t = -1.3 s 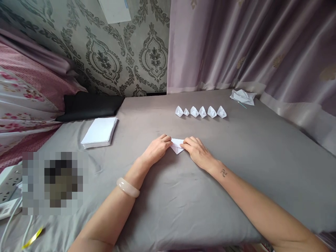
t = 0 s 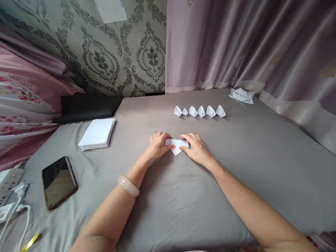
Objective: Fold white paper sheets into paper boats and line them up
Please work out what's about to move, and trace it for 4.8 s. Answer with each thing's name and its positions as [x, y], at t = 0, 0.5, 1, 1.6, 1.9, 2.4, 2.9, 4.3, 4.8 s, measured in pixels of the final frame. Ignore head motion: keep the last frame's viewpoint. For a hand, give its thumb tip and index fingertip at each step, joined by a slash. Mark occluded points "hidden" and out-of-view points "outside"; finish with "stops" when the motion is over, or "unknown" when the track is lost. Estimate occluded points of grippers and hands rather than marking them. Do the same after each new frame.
folded white paper: [176, 146] [178, 152] [180, 140] [177, 145] [176, 144] [176, 145] [176, 144] [176, 144] [180, 136]
left hand: [175, 145]/[171, 139] [176, 148]/[173, 147] [174, 143]/[175, 144] [171, 148]/[170, 149] [169, 146]/[167, 149] [167, 144]/[165, 149] [167, 145]/[164, 149] [168, 153]/[166, 157] [170, 141]/[174, 142]
right hand: [181, 146]/[180, 139] [183, 149]/[179, 141] [188, 142]/[182, 144] [184, 148]/[182, 150] [184, 146]/[184, 149] [184, 145]/[187, 150] [184, 145]/[189, 151] [187, 151]/[184, 151] [186, 146]/[187, 132]

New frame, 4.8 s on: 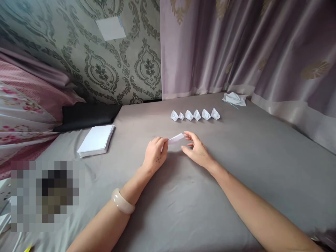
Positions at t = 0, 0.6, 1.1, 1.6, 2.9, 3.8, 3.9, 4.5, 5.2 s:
folded white paper: [176, 139] [177, 151] [178, 154] [178, 153] [177, 151] [180, 155] [180, 155] [183, 159] [177, 154]
left hand: [167, 144]/[170, 144] [175, 147]/[174, 147] [176, 148]/[173, 145] [175, 147]/[174, 145] [175, 146]/[175, 146] [178, 149]/[178, 149] [178, 150]/[178, 149] [177, 149]/[179, 150] [171, 144]/[174, 145]
right hand: [183, 147]/[183, 134] [177, 150]/[177, 146] [179, 147]/[180, 146] [179, 147]/[180, 145] [181, 148]/[178, 148] [180, 148]/[179, 145] [180, 148]/[179, 149] [182, 148]/[177, 150] [179, 151]/[171, 142]

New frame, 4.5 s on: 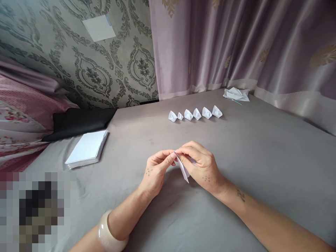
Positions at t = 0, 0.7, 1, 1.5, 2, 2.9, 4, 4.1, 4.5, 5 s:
folded white paper: [183, 167] [176, 161] [176, 165] [173, 172] [174, 171] [176, 172] [175, 167] [178, 165] [178, 161] [174, 165]
left hand: [176, 155]/[178, 155] [168, 149]/[172, 149] [169, 149]/[172, 150] [172, 151]/[172, 156] [173, 151]/[173, 156] [175, 153]/[176, 158] [174, 153]/[175, 155] [178, 154]/[178, 157] [179, 155]/[179, 157] [173, 153]/[174, 154]
right hand: [182, 153]/[175, 156] [178, 157]/[168, 147] [180, 161]/[170, 156] [177, 158]/[172, 163] [175, 159]/[173, 163] [177, 158]/[177, 164] [178, 153]/[177, 152] [179, 152]/[179, 151] [181, 148]/[180, 148] [177, 154]/[175, 154]

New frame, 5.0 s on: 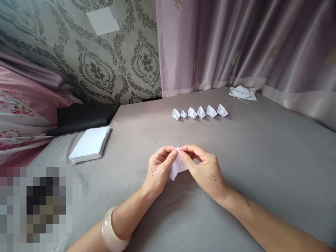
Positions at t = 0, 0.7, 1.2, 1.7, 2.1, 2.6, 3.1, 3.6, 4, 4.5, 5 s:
folded white paper: [177, 164] [179, 168] [182, 173] [200, 166] [180, 149] [188, 148] [184, 157] [182, 157] [180, 157] [181, 159] [181, 160]
left hand: [177, 151]/[178, 153] [178, 153]/[178, 150] [179, 150]/[178, 156] [177, 153]/[178, 155] [168, 147]/[166, 150] [187, 159]/[185, 162] [178, 151]/[180, 151] [178, 151]/[180, 152] [176, 150]/[180, 148] [179, 152]/[182, 149] [180, 153]/[184, 150]
right hand: [181, 153]/[179, 152] [179, 153]/[177, 153] [178, 155]/[180, 164] [180, 160]/[185, 164] [176, 156]/[172, 151] [184, 146]/[188, 155] [180, 155]/[182, 162] [185, 152]/[181, 151] [183, 154]/[177, 150] [183, 154]/[179, 155] [183, 154]/[178, 152]

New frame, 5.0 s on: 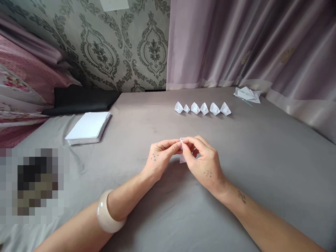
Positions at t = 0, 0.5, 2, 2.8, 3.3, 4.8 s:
folded white paper: [183, 151] [185, 153] [185, 159] [177, 160] [182, 161] [187, 150]
left hand: [183, 144]/[187, 141] [183, 144]/[185, 142] [180, 142]/[181, 148] [179, 140]/[177, 148] [181, 142]/[179, 148] [186, 147]/[189, 149]
right hand: [186, 145]/[180, 143] [186, 143]/[181, 144] [184, 145]/[182, 147] [184, 150]/[177, 151] [179, 147]/[176, 147] [190, 138]/[187, 141]

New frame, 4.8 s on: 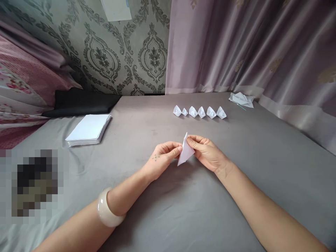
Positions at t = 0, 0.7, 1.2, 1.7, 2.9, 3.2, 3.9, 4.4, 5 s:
folded white paper: [185, 150] [171, 144] [176, 145] [174, 149] [175, 147] [174, 147] [174, 152] [174, 152] [179, 149]
left hand: [184, 148]/[187, 150] [172, 150]/[172, 148] [174, 148]/[174, 144] [173, 150]/[174, 137] [178, 148]/[175, 136] [173, 140]/[174, 136] [177, 141]/[174, 138] [177, 139]/[174, 138] [178, 143]/[176, 149]
right hand: [187, 139]/[185, 142] [175, 156]/[177, 136] [183, 149]/[177, 148] [181, 148]/[179, 152] [186, 149]/[176, 138] [187, 153]/[174, 139] [179, 144]/[178, 147] [177, 148]/[176, 152] [178, 147]/[176, 151]

